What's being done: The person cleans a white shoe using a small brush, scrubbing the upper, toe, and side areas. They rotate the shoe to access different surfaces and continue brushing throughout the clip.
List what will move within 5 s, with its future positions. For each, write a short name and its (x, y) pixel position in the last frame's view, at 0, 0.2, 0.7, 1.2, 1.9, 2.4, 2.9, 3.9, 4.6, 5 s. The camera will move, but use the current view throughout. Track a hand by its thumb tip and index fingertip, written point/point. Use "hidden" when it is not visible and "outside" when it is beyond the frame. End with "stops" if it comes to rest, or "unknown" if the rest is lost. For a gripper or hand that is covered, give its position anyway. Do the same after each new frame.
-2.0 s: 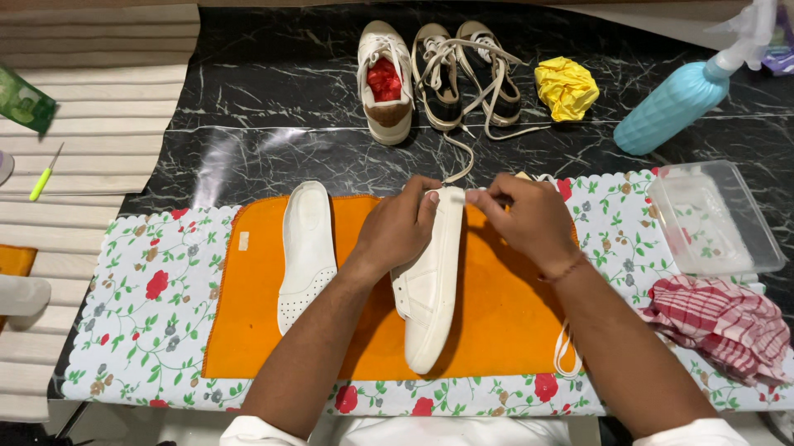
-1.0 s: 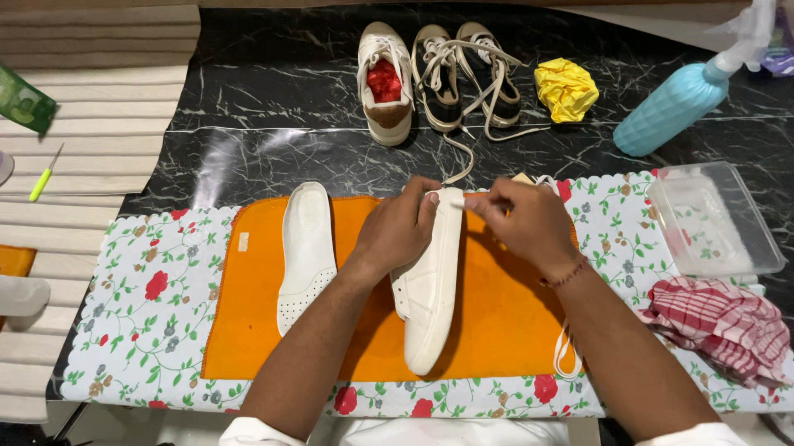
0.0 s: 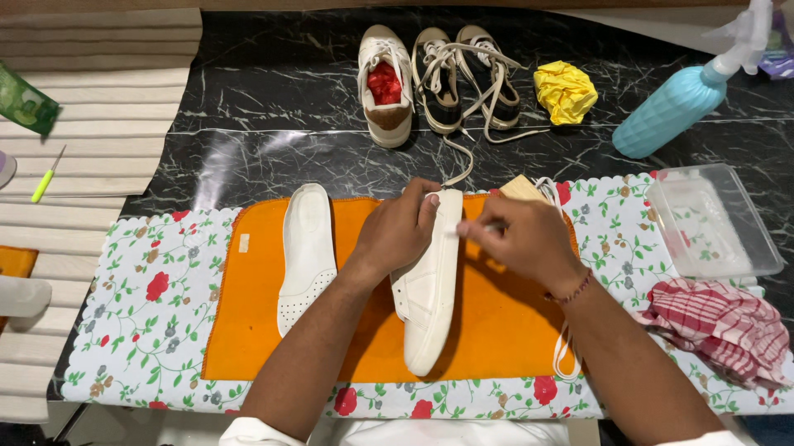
small white toothbrush: (486, 229) (484, 234) (483, 233) (485, 232) (485, 203) (482, 211) (482, 212) (481, 209) (479, 241) (483, 223)
right hand: (461, 228)/(482, 233) (456, 236)/(477, 238) (459, 237)/(478, 241) (460, 237)/(478, 239) (467, 208)/(488, 212) (468, 211)/(486, 218) (465, 214)/(486, 222) (466, 217)/(485, 219) (463, 237)/(477, 235) (468, 215)/(486, 215)

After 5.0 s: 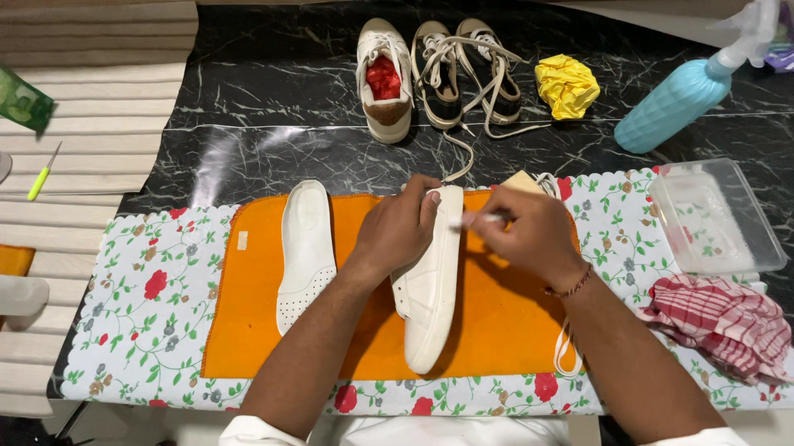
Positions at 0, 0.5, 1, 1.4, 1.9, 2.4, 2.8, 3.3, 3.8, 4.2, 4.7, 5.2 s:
small white toothbrush: (484, 219) (487, 205) (497, 194) (495, 193) (493, 211) (474, 269) (469, 292) (478, 269) (484, 217) (482, 218) (498, 194) (499, 201)
right hand: (469, 211)/(488, 211) (473, 206)/(492, 209) (489, 198)/(500, 203) (481, 192)/(497, 202) (478, 210)/(494, 211) (459, 266)/(474, 261) (452, 291)/(473, 282) (462, 276)/(482, 269) (467, 222)/(486, 223) (466, 224)/(478, 223) (488, 199)/(501, 201) (484, 203)/(500, 207)

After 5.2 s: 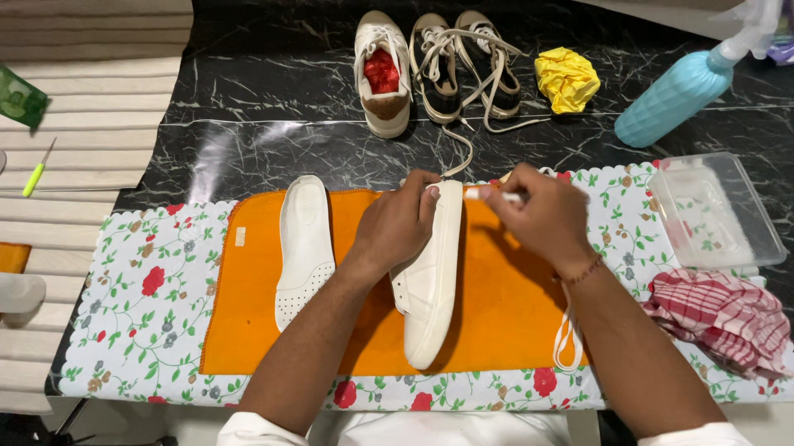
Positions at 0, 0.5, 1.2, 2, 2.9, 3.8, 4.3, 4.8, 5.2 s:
white laceless sneaker: (429, 275) (429, 273) (429, 275) (430, 276) (430, 275) (434, 258) (435, 258) (434, 257) (445, 234)
small white toothbrush: (499, 196) (490, 217) (489, 207) (473, 246) (490, 231) (485, 238) (482, 260) (483, 255) (495, 239)
left hand: (432, 188)/(435, 185) (432, 189)/(434, 184) (433, 189)/(435, 184) (433, 191)/(435, 186) (434, 214)/(408, 186) (433, 201)/(404, 172) (442, 213)/(408, 183) (439, 211)/(407, 178) (446, 189)/(442, 174)
right hand: (484, 198)/(500, 203) (469, 215)/(486, 214) (474, 213)/(488, 212) (457, 246)/(471, 241) (472, 229)/(487, 229) (467, 240)/(479, 238) (465, 261)/(478, 255) (461, 265)/(484, 260) (472, 246)/(494, 238)

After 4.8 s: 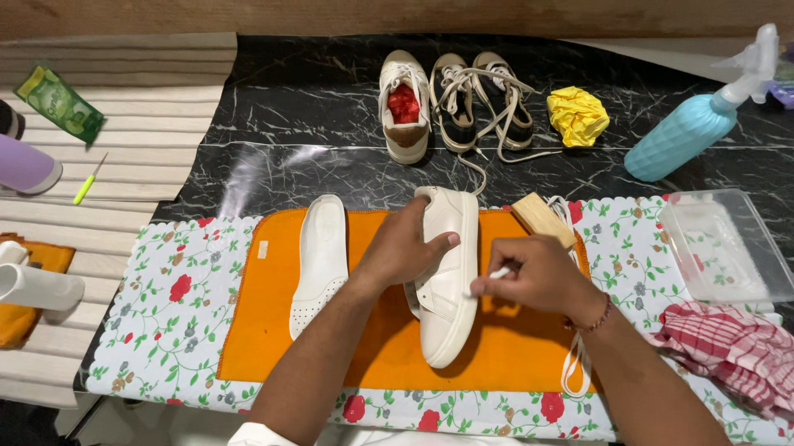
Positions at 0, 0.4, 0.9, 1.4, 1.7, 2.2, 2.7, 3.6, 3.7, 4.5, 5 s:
white laceless sneaker: (447, 276) (458, 255) stops
small white toothbrush: (494, 276) (507, 262) (505, 255) (500, 267) (513, 247) (504, 267) (507, 255) (515, 236) stops
left hand: (454, 232)/(424, 201) (460, 212)/(457, 199) (472, 235)/(449, 204) (467, 235)/(445, 201) (464, 235)/(444, 201) (465, 236)/(446, 202) (462, 235)/(443, 201) (462, 235)/(442, 200) (461, 235)/(440, 200) (461, 235)/(438, 199) (468, 246)/(447, 220)
right hand: (473, 285)/(495, 282) (483, 268)/(505, 261) (479, 254)/(504, 257) (476, 268)/(500, 266) (490, 250)/(514, 250) (480, 267)/(506, 267) (480, 263)/(504, 261) (491, 240)/(516, 246) (496, 235)/(522, 244) stops

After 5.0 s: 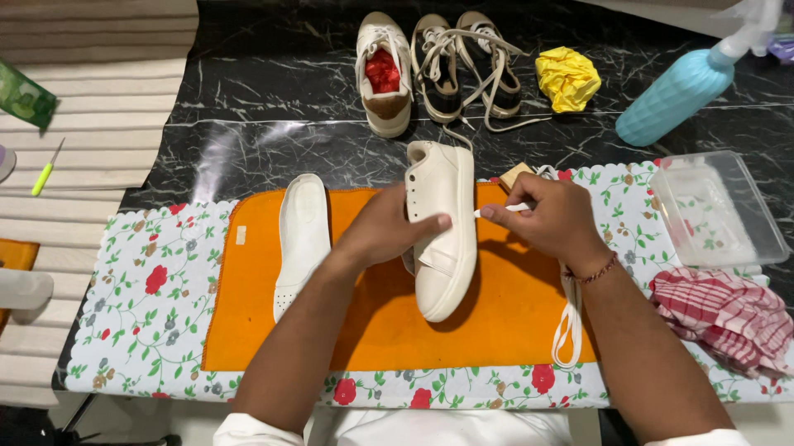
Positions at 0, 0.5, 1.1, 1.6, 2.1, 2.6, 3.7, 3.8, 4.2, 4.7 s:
small white toothbrush: (507, 209) (501, 243) (497, 224) (505, 211) (506, 208) (502, 222) (628, 183) (627, 189) (619, 190) hidden
wooden block brush: (517, 176) (517, 176) (517, 176) (517, 176) (517, 176) (517, 176) (517, 176) (517, 176) (517, 176) (642, 205)
left hand: (455, 223)/(433, 196) (453, 232)/(451, 216) (449, 234)/(443, 222) (449, 233)/(442, 219) (446, 231)/(440, 215) (444, 232)/(438, 215) stops
right hand: (482, 208)/(513, 214) (473, 248)/(500, 242) (470, 232)/(498, 231) (478, 217)/(509, 222) (479, 212)/(508, 218) (474, 223)/(503, 224) (631, 199)/(636, 190) (629, 202)/(636, 197) (607, 199)/(620, 195) (552, 214)/(569, 194)

